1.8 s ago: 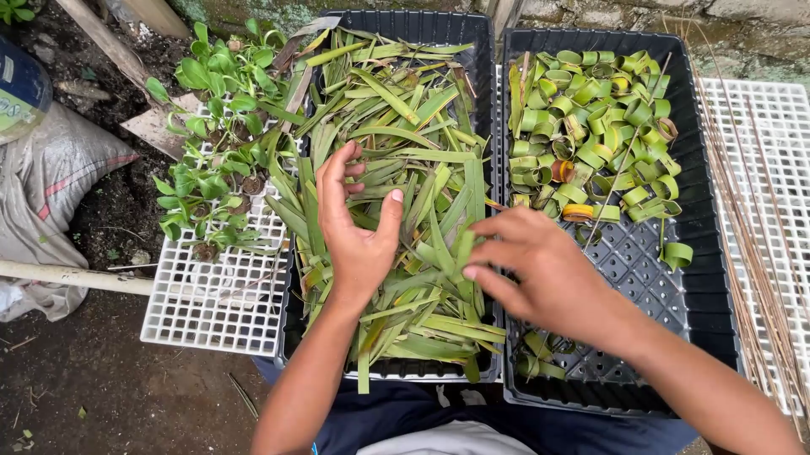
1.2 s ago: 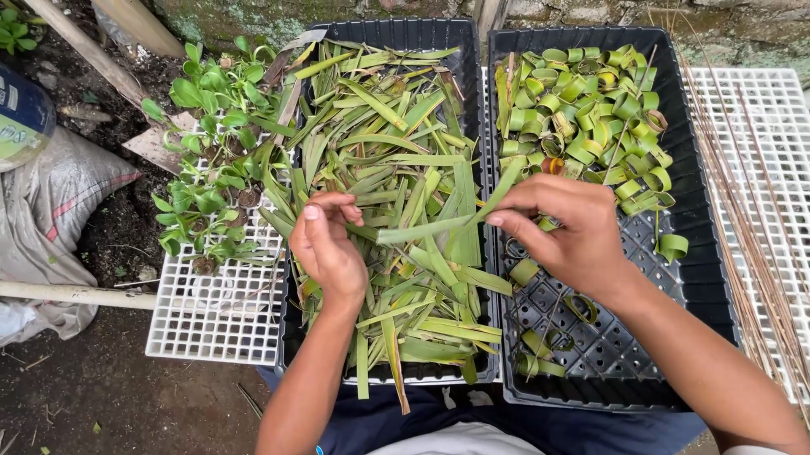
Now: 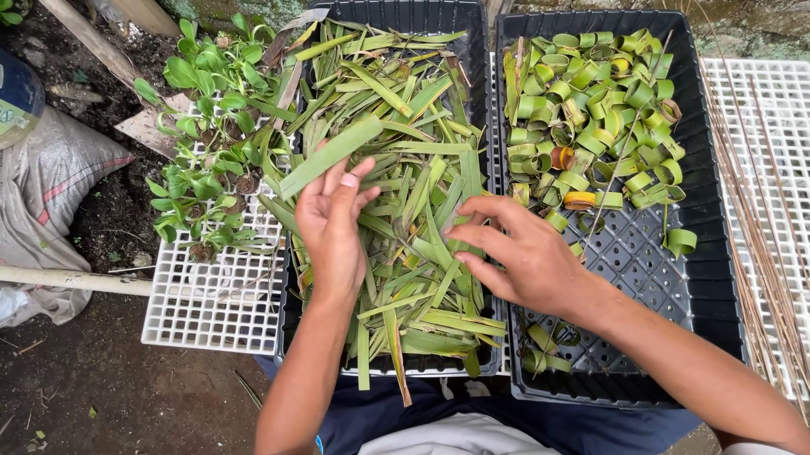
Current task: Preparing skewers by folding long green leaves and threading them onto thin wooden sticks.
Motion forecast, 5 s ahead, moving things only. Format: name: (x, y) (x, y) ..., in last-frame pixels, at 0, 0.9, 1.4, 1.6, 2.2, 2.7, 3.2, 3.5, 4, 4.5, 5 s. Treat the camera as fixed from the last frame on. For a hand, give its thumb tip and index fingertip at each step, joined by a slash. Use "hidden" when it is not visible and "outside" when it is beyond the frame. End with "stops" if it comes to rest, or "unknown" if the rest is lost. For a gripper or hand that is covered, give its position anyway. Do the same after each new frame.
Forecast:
pile of flat green leaf strips: (395, 196) (395, 196) (399, 156) (400, 155) (399, 164) (392, 191) (402, 203) (400, 208) stops
left hand: (352, 173)/(341, 150) (372, 216)/(356, 173) (431, 252)/(398, 199) (433, 241)/(419, 212) (446, 279)/(418, 223) (424, 297)/(417, 238) (408, 215)/(397, 155) (369, 271)/(363, 231) (419, 327)/(438, 292) (420, 331)/(404, 305) (419, 233)/(424, 216)
right hand: (464, 251)/(449, 236) (450, 217)/(439, 209) (408, 39)/(423, 23) (374, 30)/(391, 21) (383, 117)/(365, 99) (439, 213)/(392, 202) (407, 181)/(403, 129) (453, 258)/(441, 253) (456, 267)/(426, 202) (450, 244)/(468, 238) (487, 208)/(482, 217)

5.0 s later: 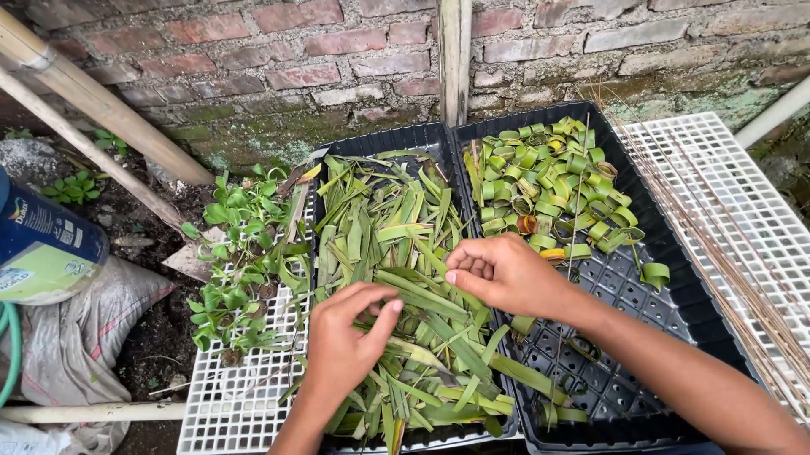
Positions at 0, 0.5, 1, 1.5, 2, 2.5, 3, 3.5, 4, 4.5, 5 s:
long green leaf strip for rolling: hidden hidden (389, 253) (364, 253) (354, 260) (426, 279) (428, 279) (426, 282) (429, 276) (441, 282) (443, 289)
left hand: (396, 305)/(399, 291) (438, 274)/(448, 267) (380, 252)/(387, 251) (349, 243)/(361, 244) (332, 245)/(347, 244) (414, 263)/(422, 267) (428, 273)/(433, 279) (420, 272)/(423, 262) (429, 278)/(427, 264) (434, 281)/(434, 266) (434, 283)/(438, 270)
right hand: (448, 277)/(448, 285) (449, 292)/(453, 281) (466, 367)/(463, 358) (450, 315)/(453, 308) (458, 299)/(457, 293) (454, 310)/(442, 292) (444, 318)/(430, 313) (443, 320)/(429, 316) (438, 312)/(431, 305) (444, 305)/(445, 244) (444, 310)/(449, 238)

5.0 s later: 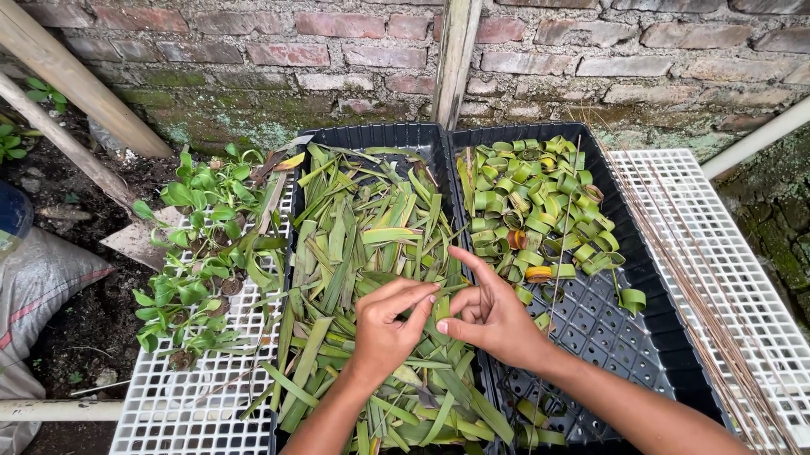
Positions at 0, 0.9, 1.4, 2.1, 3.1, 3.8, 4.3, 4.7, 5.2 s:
long green leaf strip for rolling: (442, 305) (440, 292) (441, 290) (440, 291) (454, 306) (459, 310) (453, 313) (455, 313) (447, 312)
left hand: (433, 297)/(439, 284) (427, 292)/(429, 275) (430, 298)/(429, 274) (434, 300)/(434, 281) (440, 305)/(449, 293) (451, 316)/(453, 301) (445, 308)/(453, 299) (446, 309)/(451, 295) (439, 307)/(444, 296)
right hand: (441, 327)/(450, 249) (443, 315)/(458, 271) (453, 306)/(433, 298) (453, 304)/(442, 307) (456, 301)/(448, 298) (455, 307)/(447, 294) (462, 312)/(453, 301) (461, 313)/(451, 299) (464, 309)/(457, 295)

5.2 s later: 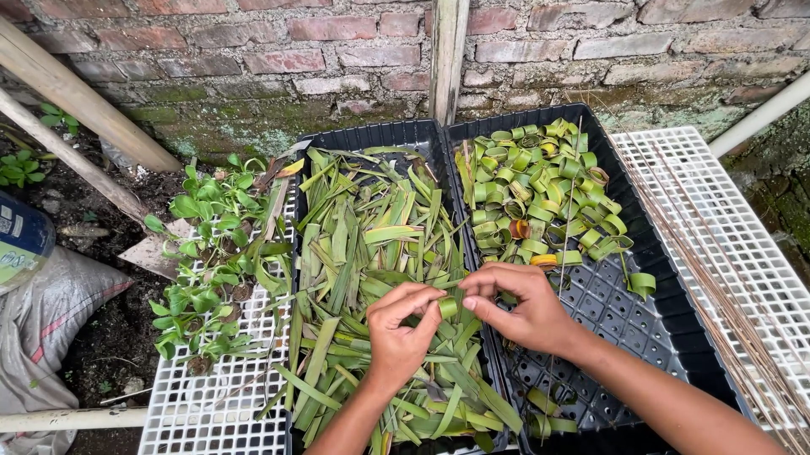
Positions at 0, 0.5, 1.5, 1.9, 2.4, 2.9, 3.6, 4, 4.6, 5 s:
long green leaf strip for rolling: (448, 306) (451, 315) (447, 285) (441, 288) (432, 281) (432, 280) (423, 280) stops
thin wooden stick: (566, 238) (566, 238) (566, 238) (566, 238) (563, 239) (568, 247) (563, 301) (565, 311) (578, 320) (573, 317)
left hand: (440, 302)/(445, 291) (439, 310)/(449, 303) (447, 301)/(446, 292) (439, 301)/(441, 288) (429, 290)/(434, 276) (431, 292)/(434, 277) (424, 298)/(422, 279) (417, 295)/(418, 277) (414, 294)/(423, 287) (418, 297)/(428, 294)
right hand: (465, 302)/(457, 289) (455, 323)/(449, 321) (452, 299)/(450, 297) (449, 306)/(447, 301) (533, 418)/(542, 424) (501, 374)/(487, 371) (436, 294)/(434, 295) (438, 293)/(437, 297) (436, 296)/(435, 307) (437, 297)/(431, 305)

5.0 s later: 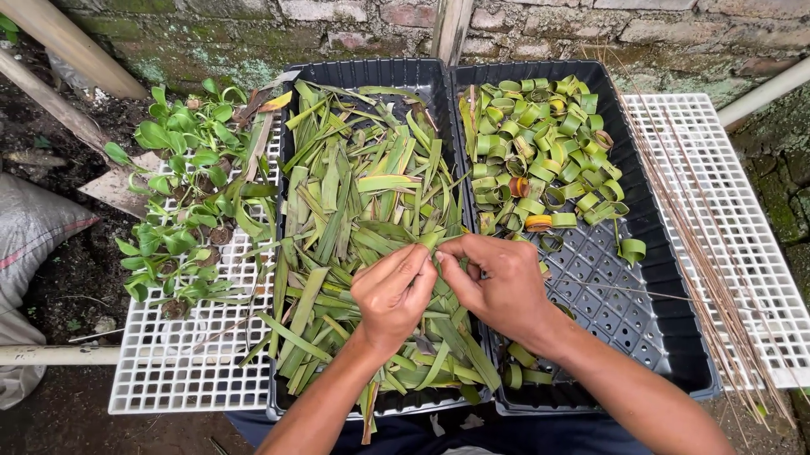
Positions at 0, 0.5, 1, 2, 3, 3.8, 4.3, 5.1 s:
long green leaf strip for rolling: (430, 239) (440, 245) (437, 240) (441, 241) (454, 264) (455, 258) (451, 251) (461, 290)
thin wooden stick: (572, 281) (575, 277) (576, 278) (569, 239) (573, 240) (575, 240) (584, 266) (673, 324)
left hand: (422, 252)/(435, 250) (434, 255)/(447, 252) (432, 261)/(434, 241) (437, 260)/(442, 251) (445, 271)/(446, 273) (442, 266)/(446, 266) (444, 264)/(446, 255) (461, 302)/(465, 301)
right hand: (445, 254)/(438, 262) (451, 256)/(442, 258) (462, 247)/(453, 249) (457, 249)/(450, 250) (460, 266)/(454, 270) (462, 261)/(462, 270) (465, 263)/(459, 256) (537, 323)/(524, 312)

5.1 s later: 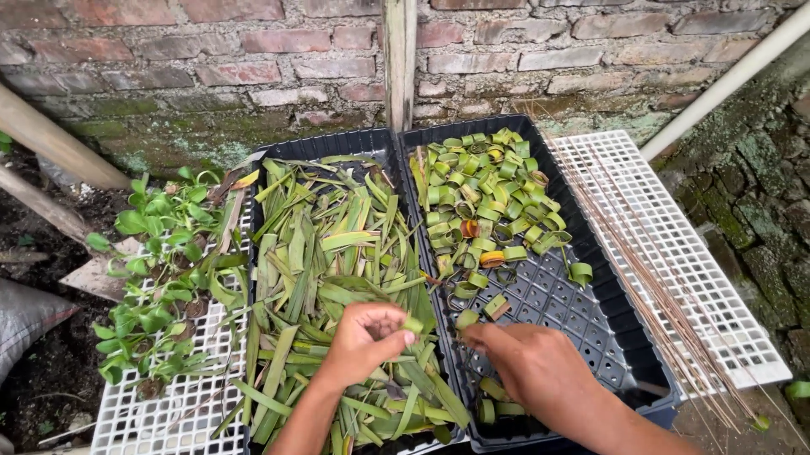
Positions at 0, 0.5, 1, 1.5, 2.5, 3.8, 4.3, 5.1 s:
long green leaf strip for rolling: (413, 325) (418, 326) (453, 304) hidden hidden hidden hidden hidden
thin wooden stick: (591, 332) (654, 362) (719, 394) (714, 391) (688, 363) (692, 387) (680, 373) (644, 335)
left hand: (414, 336)/(417, 335) (422, 335)/(426, 335) (451, 315)/(450, 303) (437, 261)/(441, 282) (408, 167)/(407, 160) (408, 170)/(405, 151) (374, 178)/(399, 165) (372, 338)/(379, 306)
right hand: (483, 346)/(470, 338) (492, 362)/(491, 360) (586, 352)/(581, 355) (596, 342)/(594, 341) (579, 326)/(574, 326) (587, 341)/(578, 339) (567, 356)/(555, 347) (535, 308)/(535, 316)

